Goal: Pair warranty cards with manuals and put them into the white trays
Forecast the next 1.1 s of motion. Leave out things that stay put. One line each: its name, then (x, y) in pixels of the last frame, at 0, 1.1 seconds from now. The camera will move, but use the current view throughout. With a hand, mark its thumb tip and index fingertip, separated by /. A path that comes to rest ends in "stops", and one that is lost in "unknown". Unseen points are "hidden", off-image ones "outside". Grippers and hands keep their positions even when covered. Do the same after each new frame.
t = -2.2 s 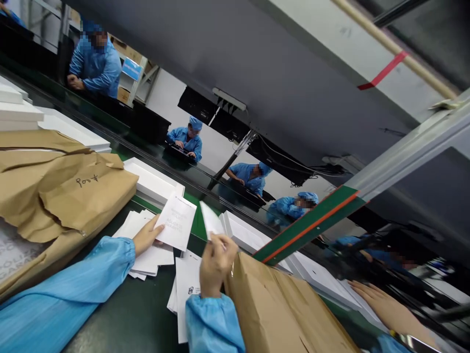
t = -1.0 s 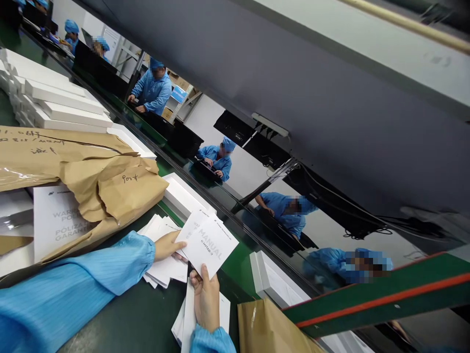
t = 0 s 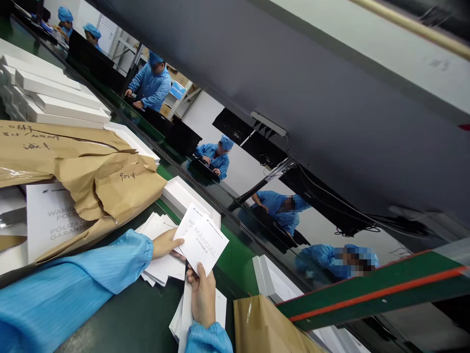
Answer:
white manual booklet: (203, 242) (215, 249)
left hand: (189, 240)/(190, 233) (187, 199)/(185, 190)
right hand: (200, 261)/(200, 254) (207, 262)/(210, 259)

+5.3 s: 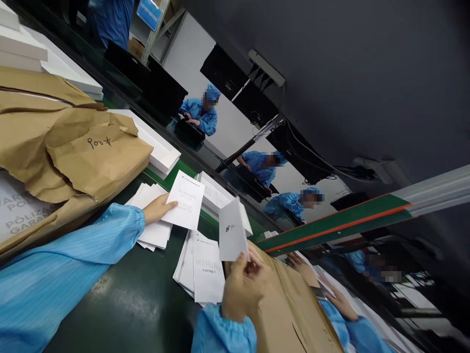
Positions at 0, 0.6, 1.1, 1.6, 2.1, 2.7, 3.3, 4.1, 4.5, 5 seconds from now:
white warranty card: (184, 200) (178, 195) (181, 196) (184, 194) (183, 193) (189, 195) (185, 189) (182, 170) hidden hidden
white manual booklet: hidden (198, 207) (203, 212) (205, 212) (204, 211) (208, 213) (216, 214) (216, 217) (206, 218) (199, 188)
left hand: (180, 202)/(182, 196) (183, 209)/(185, 196) (183, 205)/(183, 192) (183, 210)/(188, 196) (183, 210)/(188, 197) (182, 212)/(186, 203) (175, 199)/(175, 197) (168, 156)/(161, 146) (160, 184)/(163, 177) (174, 211)/(175, 198)

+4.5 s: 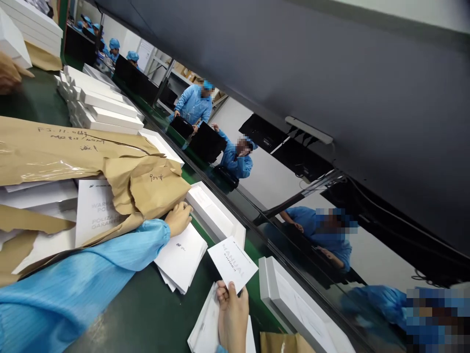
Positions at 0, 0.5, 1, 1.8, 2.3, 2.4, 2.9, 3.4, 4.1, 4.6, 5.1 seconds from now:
white manual booklet: (233, 265) (228, 230) (218, 223) (230, 235) (230, 235) (230, 235) hidden hidden hidden hidden hidden
white warranty card: hidden hidden hidden (174, 239) (183, 232) (183, 233) (212, 243) (204, 245) (209, 249) stops
white manual booklet: hidden hidden hidden hidden (226, 342) (226, 342) outside (243, 327) (223, 268) (230, 264) (229, 264)
left hand: (191, 220)/(194, 214) (199, 252)/(202, 238) (196, 272)/(201, 255) (193, 267)/(205, 252) (188, 237)/(198, 221) (182, 232)/(197, 221) (198, 227)/(197, 232) (195, 237)/(196, 238) (205, 261)/(211, 251) stops
right hand: (229, 280)/(235, 273) (243, 254)/(247, 254) (240, 244)/(242, 246) (241, 251)/(238, 253) (243, 263)/(242, 259) (240, 269)/(239, 264) (237, 347)/(247, 329) (262, 330)/(263, 331) (234, 284)/(236, 275) (220, 282)/(218, 275) (220, 283)/(215, 280)

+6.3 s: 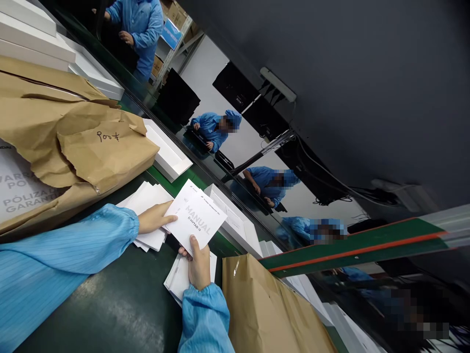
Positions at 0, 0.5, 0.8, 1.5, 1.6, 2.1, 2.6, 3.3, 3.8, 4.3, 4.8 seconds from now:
white warranty card: (182, 205) (182, 205) (182, 206) (180, 207) (181, 207) (181, 207) (180, 207) (189, 208) (184, 173) hidden hidden
white manual booklet: (198, 219) (198, 219) (197, 219) (197, 220) (198, 220) (197, 220) (197, 220) (209, 220) (213, 229) (211, 227) (213, 223)
left hand: (178, 217)/(184, 206) (177, 217)/(183, 205) (178, 217)/(183, 206) (178, 217)/(184, 206) (178, 217)/(183, 206) (177, 216)/(183, 206) (177, 216)/(183, 205) (176, 214)/(176, 215) (183, 165)/(183, 167) unknown
right hand: (193, 234)/(189, 232) (193, 234)/(189, 232) (193, 234)/(189, 230) (193, 234)/(191, 229) (193, 234)/(191, 229) (194, 234)/(190, 229) (193, 233)/(190, 228) (200, 234)/(194, 233) (204, 235)/(191, 243) (202, 235)/(192, 240) (199, 235)/(198, 233)

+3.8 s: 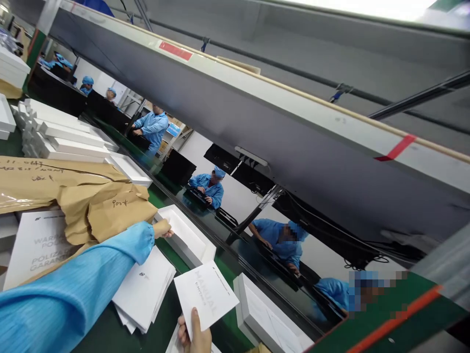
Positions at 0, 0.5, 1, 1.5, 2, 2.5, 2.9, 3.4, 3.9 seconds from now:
white manual booklet: (206, 297) (204, 295) (205, 288) (206, 254) hidden hidden hidden hidden hidden
white warranty card: hidden hidden hidden hidden (143, 272) (149, 276) (145, 246) (169, 278) (168, 280)
white manual booklet: hidden hidden hidden hidden hidden outside outside outside (206, 342)
right hand: (196, 305)/(183, 320) (195, 305)/(184, 316) (190, 306)/(192, 305) (212, 261)/(217, 267) (211, 270)/(216, 270) (176, 305)/(173, 304) (181, 306)/(178, 305) outside/(219, 337) (232, 321)/(234, 325)

